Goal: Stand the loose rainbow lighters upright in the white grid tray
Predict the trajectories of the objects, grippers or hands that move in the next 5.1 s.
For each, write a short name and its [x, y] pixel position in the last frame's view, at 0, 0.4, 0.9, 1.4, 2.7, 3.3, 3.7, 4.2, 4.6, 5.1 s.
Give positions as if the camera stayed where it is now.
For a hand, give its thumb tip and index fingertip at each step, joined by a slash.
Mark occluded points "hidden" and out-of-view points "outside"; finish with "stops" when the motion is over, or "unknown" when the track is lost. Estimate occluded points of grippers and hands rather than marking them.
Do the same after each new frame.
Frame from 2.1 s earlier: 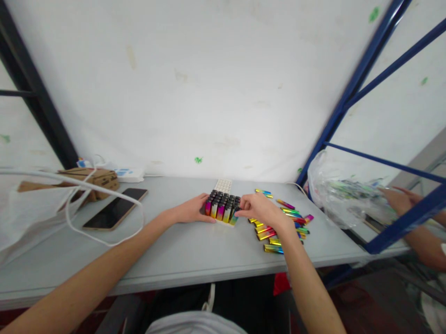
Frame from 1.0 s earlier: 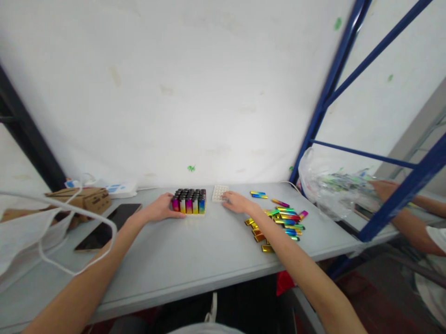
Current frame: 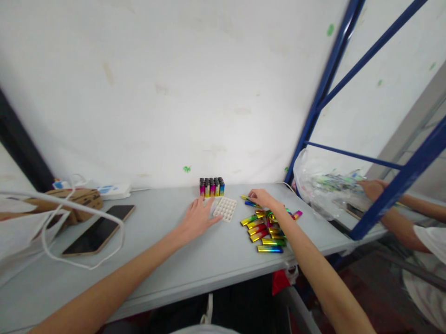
white grid tray: [224, 209] [222, 210] [220, 219] [221, 219] [223, 224] [224, 226] [224, 224] [225, 220] stops
blue and gold lighter: [247, 199] [246, 186] [247, 195] [238, 197] [220, 207] [216, 210] [212, 207] stops
blue and gold lighter: [250, 204] [250, 204] [250, 204] [250, 204] [250, 204] [250, 204] [247, 205] [242, 207] [239, 208] [219, 203]
left hand: [221, 216]/[214, 201] [225, 224]/[219, 218] [207, 232]/[217, 211] [212, 232]/[210, 212] [215, 234]/[215, 214] [214, 237]/[217, 215] [214, 235]/[215, 215] [215, 231]/[214, 212] stops
right hand: [250, 199]/[248, 199] [247, 188]/[245, 187] [244, 188]/[242, 193] [232, 193]/[239, 205] [215, 209]/[220, 213] [213, 213]/[216, 213] [232, 208]/[227, 209] [247, 208]/[241, 208] [244, 211]/[244, 207] [227, 190]/[228, 203]

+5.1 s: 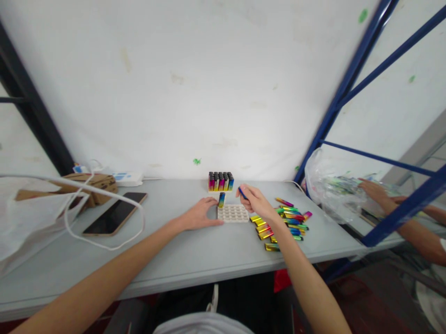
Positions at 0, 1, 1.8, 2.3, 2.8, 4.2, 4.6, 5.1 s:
blue and gold lighter: [243, 195] hidden [227, 202] [226, 201] [224, 202] stops
magenta and gold lighter: [285, 202] [285, 202] [285, 202] [285, 202] [285, 202] [283, 202] [284, 190] [277, 179]

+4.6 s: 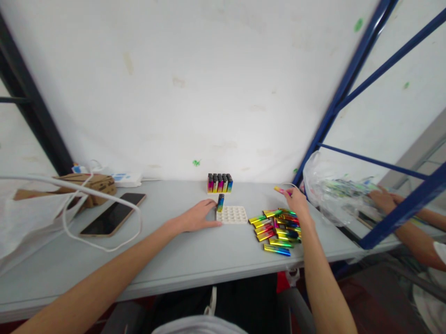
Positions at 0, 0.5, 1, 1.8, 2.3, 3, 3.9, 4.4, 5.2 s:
magenta and gold lighter: [283, 192] [276, 181] [248, 195] [237, 194] [225, 204] [220, 207] stops
green and gold lighter: hidden hidden hidden hidden hidden hidden [257, 191] [247, 186] [242, 198]
right hand: [282, 190]/[284, 193] [276, 171]/[274, 176] [246, 182]/[249, 200] [238, 183]/[233, 196] [221, 202]/[223, 206] [256, 201]/[253, 202] [249, 191]/[251, 194] [243, 182]/[246, 197] [241, 188]/[242, 206]

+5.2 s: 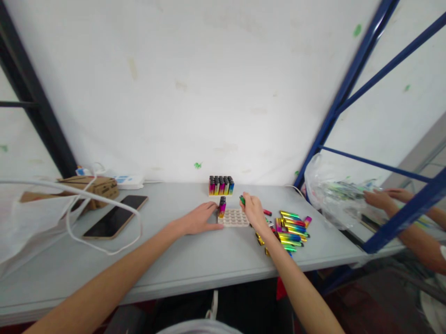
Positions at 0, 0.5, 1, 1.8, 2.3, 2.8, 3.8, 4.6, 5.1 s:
green and gold lighter: [243, 201] [230, 209] [223, 214] stops
red and gold lighter: [267, 212] [267, 212] [267, 212] [267, 212] [261, 209] [258, 194] [251, 195] [241, 199] [228, 215]
right hand: [242, 191]/[243, 209] [223, 202]/[225, 205] [220, 211]/[221, 213] [272, 202]/[268, 201] [262, 215]/[262, 212] [260, 189]/[258, 196] [243, 190]/[250, 202] [232, 196]/[237, 204] [225, 210]/[229, 216]

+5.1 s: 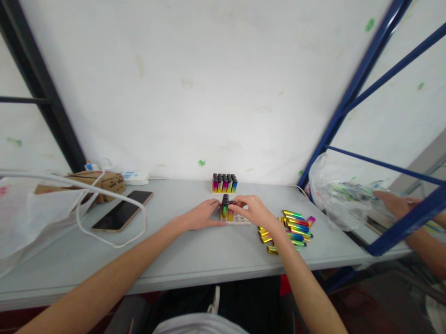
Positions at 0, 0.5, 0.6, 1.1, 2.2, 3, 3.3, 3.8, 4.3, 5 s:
red and gold lighter: [231, 212] [226, 213] [224, 212] [221, 214] stops
green and gold lighter: hidden hidden hidden hidden [245, 193] [251, 195] [249, 198] [234, 204] [231, 204] [231, 205]
right hand: [228, 207]/[232, 213] [223, 213]/[231, 220] [222, 217]/[232, 222] [260, 215]/[257, 213] [247, 186]/[244, 189] [242, 189]/[248, 203] [240, 192]/[247, 204] [230, 196]/[236, 206] [228, 208]/[232, 211] [269, 227]/[267, 208]

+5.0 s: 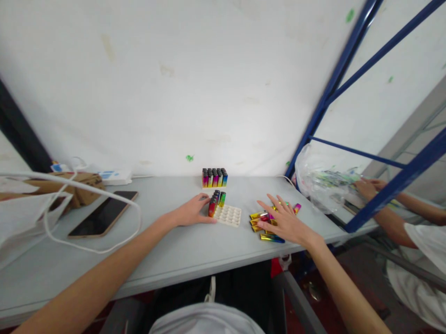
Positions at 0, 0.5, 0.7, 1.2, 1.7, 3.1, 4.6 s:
magenta and gold lighter: hidden hidden hidden hidden hidden [248, 184] [237, 190]
pile of loose rainbow lighters: [272, 222] [266, 209] [264, 208] stops
purple and gold lighter: [297, 209] [297, 209] [297, 209] [275, 198] hidden hidden hidden
right hand: [260, 218]/[258, 200] [250, 214]/[248, 203] [260, 201]/[257, 194] [273, 197]/[270, 193] [255, 195]/[257, 192] [248, 183]/[250, 180] [234, 181]/[229, 193]

